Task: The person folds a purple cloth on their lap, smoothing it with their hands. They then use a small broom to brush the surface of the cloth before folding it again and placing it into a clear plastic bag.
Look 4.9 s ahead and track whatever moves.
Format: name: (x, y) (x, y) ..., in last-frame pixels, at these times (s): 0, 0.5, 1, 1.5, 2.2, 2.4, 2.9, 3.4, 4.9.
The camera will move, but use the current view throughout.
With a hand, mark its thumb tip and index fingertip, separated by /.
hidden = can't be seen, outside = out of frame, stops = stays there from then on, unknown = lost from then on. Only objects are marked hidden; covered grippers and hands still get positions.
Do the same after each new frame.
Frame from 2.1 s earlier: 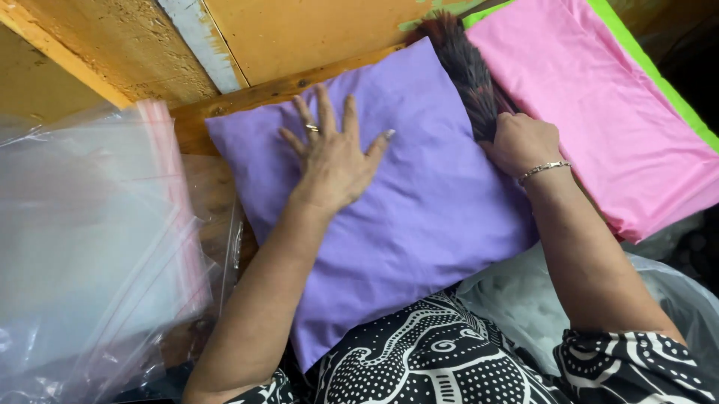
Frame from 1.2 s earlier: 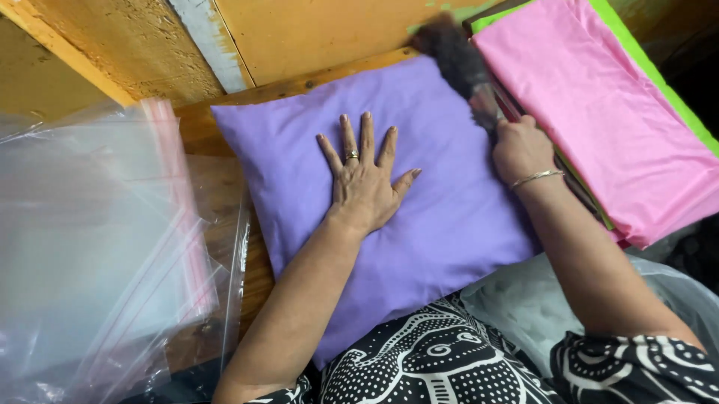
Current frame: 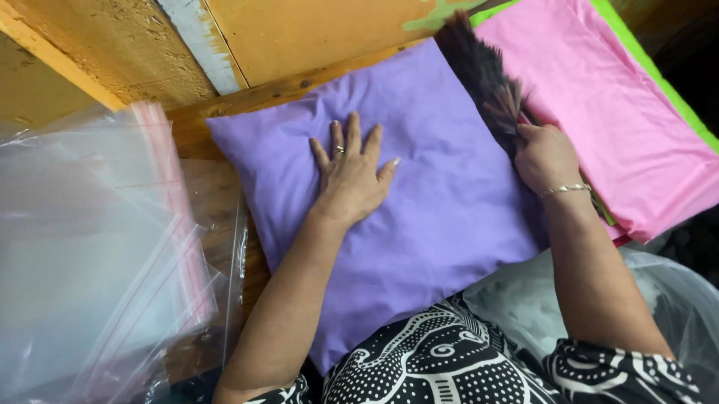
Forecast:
purple pillow: (382, 196) (377, 211) (361, 219) (372, 196) (370, 195) (370, 197) (370, 198) (369, 199) (340, 210)
feather duster with orange handle: (513, 121) (472, 127) (366, 90) (481, 132) (481, 138) (486, 120) (490, 143) (473, 146) (399, 202)
left hand: (393, 164)/(375, 127) (328, 134)/(316, 133) (302, 205)/(274, 210) (357, 168)/(318, 131) (358, 159)/(316, 128) (308, 154)/(270, 108) (345, 147)/(301, 122) (328, 157)/(284, 137) (308, 159)/(279, 132)
right hand: (523, 141)/(517, 135) (495, 162)/(489, 144) (394, 101)/(391, 74) (493, 146)/(479, 129) (498, 143)/(481, 128) (501, 157)/(487, 119) (508, 158)/(493, 138) (499, 167)/(482, 148) (435, 210)/(409, 188)

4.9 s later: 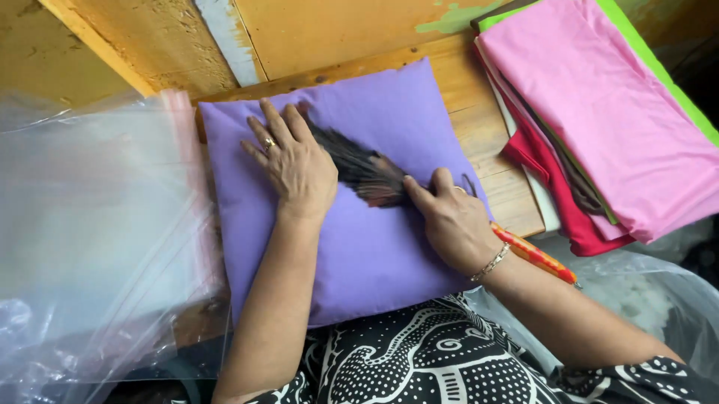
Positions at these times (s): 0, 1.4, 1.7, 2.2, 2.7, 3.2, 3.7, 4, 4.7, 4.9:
purple pillow: (343, 196) (338, 195) (350, 195) (348, 194) (353, 190) (374, 204) (379, 198) (378, 196) (354, 198) (355, 190)
feather duster with orange handle: (399, 189) (419, 175) (494, 129) (482, 142) (444, 165) (421, 74) (479, 142) (496, 122) (413, 124) (398, 195)
left hand: (315, 146)/(289, 119) (296, 138)/(266, 117) (301, 136)/(266, 119) (309, 138)/(259, 121) (283, 128)/(275, 132) (288, 205)/(270, 210) (347, 159)/(320, 126) (349, 159)/(318, 129) (295, 153)/(262, 124) (329, 178)/(300, 151)
right hand: (433, 198)/(409, 176) (460, 191)/(432, 168) (509, 160)/(493, 124) (478, 169)/(488, 138) (466, 190)/(462, 160) (440, 78)/(446, 74) (506, 167)/(485, 144) (502, 143)/(506, 119) (427, 149)/(427, 130) (431, 212)/(411, 186)

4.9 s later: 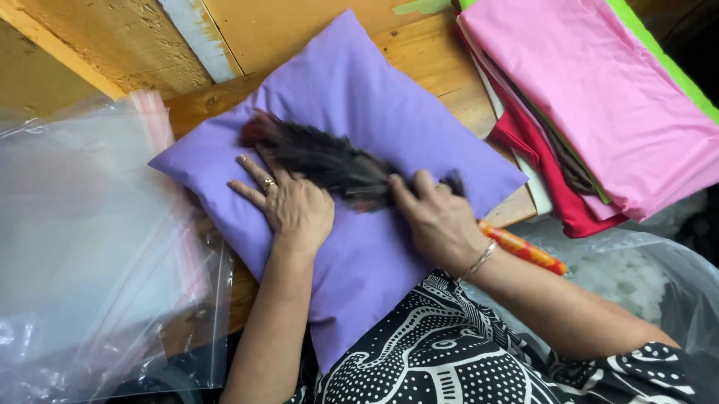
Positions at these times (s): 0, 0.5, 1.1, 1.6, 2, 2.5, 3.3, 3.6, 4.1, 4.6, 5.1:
purple pillow: (339, 185) (338, 187) (340, 190) (344, 179) (321, 186) (328, 189) (336, 185) (345, 183) (319, 42) (358, 124) (360, 161)
feather duster with orange handle: (382, 189) (401, 150) (483, 133) (408, 70) (333, 174) (471, 116) (472, 83) (488, 98) (488, 98) (497, 97) (514, 61)
left hand: (312, 174)/(279, 148) (315, 173)/(281, 145) (325, 167)/(286, 141) (290, 153)/(283, 177) (309, 166)/(259, 138) (345, 175)/(303, 143) (275, 144)/(237, 137) (266, 151)/(208, 152) (216, 142)/(202, 131) (344, 173)/(313, 140) (367, 211)/(349, 203)
right hand: (418, 203)/(396, 178) (455, 178)/(424, 148) (479, 157)/(488, 131) (436, 79)/(416, 52) (390, 191)/(359, 154) (489, 146)/(475, 113) (451, 114)/(465, 91) (407, 117)/(424, 112) (501, 35)/outside (504, 125)/(507, 116) (526, 102)/(519, 59)

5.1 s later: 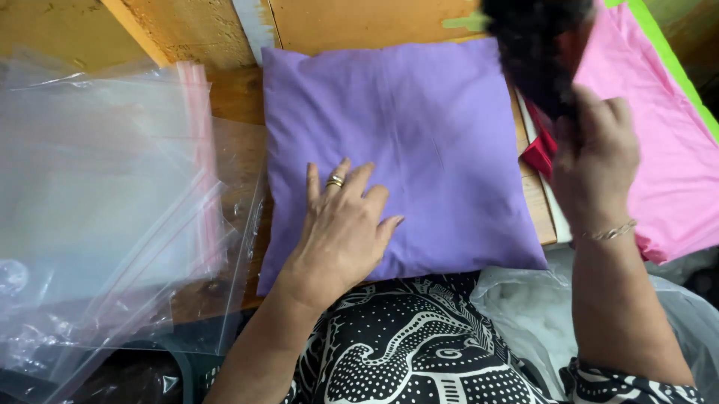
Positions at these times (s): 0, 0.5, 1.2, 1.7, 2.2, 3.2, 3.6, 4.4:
feather duster with orange handle: (562, 90) (503, 130) (481, 98) (442, 102) (498, 139) (484, 238) (408, 161) (455, 184)
left hand: (394, 213)/(378, 202) (401, 175)/(363, 127) (410, 203)/(337, 133) (397, 190)/(345, 126) (364, 183)/(339, 148) (328, 135)/(310, 89) (409, 184)/(373, 145) (360, 160)/(319, 105)
right hand: (565, 131)/(565, 89) (529, 156)/(512, 136) (496, 119)/(480, 101) (467, 123)/(450, 102) (518, 178)/(507, 149) (533, 262)/(505, 240) (465, 183)/(428, 158) (512, 229)/(488, 191)

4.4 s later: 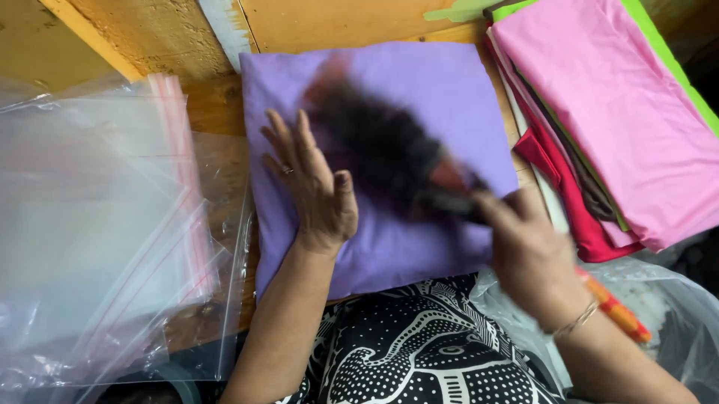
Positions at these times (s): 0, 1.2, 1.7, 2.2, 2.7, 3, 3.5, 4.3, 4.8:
purple pillow: (380, 168) (387, 173) (399, 174) (403, 187) (402, 189) (396, 158) (356, 163) (346, 163) (397, 215)
feather duster with orange handle: (449, 193) (532, 112) stops
left hand: (348, 171)/(301, 114) (326, 156)/(266, 139) (312, 162)/(283, 155) (348, 186)/(328, 156) (333, 137)/(301, 112) (289, 158)/(269, 177) (362, 165)/(325, 132) (376, 177)/(342, 134) (408, 171)/(386, 121)
right hand: (509, 226)/(482, 189) (509, 137)/(540, 114) (486, 142)/(517, 140) (422, 189)/(424, 147) (502, 179)/(513, 172) (502, 61)/(496, 55) (384, 228)/(376, 185) (480, 156)/(492, 134) (467, 168)/(458, 146)

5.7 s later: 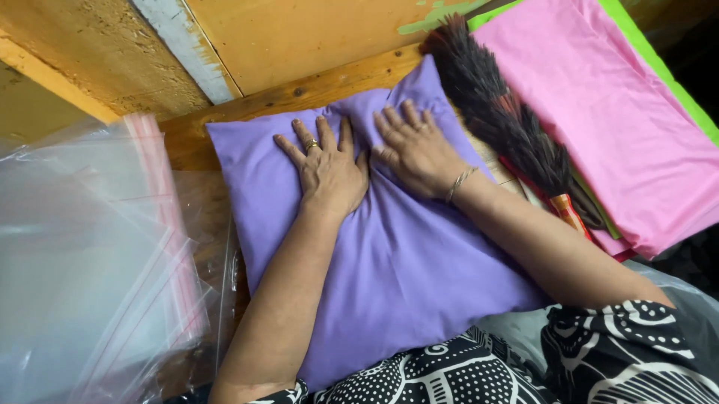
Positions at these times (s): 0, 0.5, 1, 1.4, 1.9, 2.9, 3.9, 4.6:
left hand: (365, 156)/(342, 123) (369, 150)/(344, 110) (369, 164)/(373, 133) (378, 155)/(360, 116) (370, 151)/(354, 133) (345, 128)/(312, 113) (345, 129)/(319, 109) (377, 162)/(370, 132)
right hand: (375, 148)/(369, 118) (426, 146)/(456, 136) (401, 139)/(401, 128) (430, 125)/(451, 114) (408, 179)/(402, 172) (440, 148)/(454, 145) (380, 180)/(377, 162) (389, 130)/(380, 118)

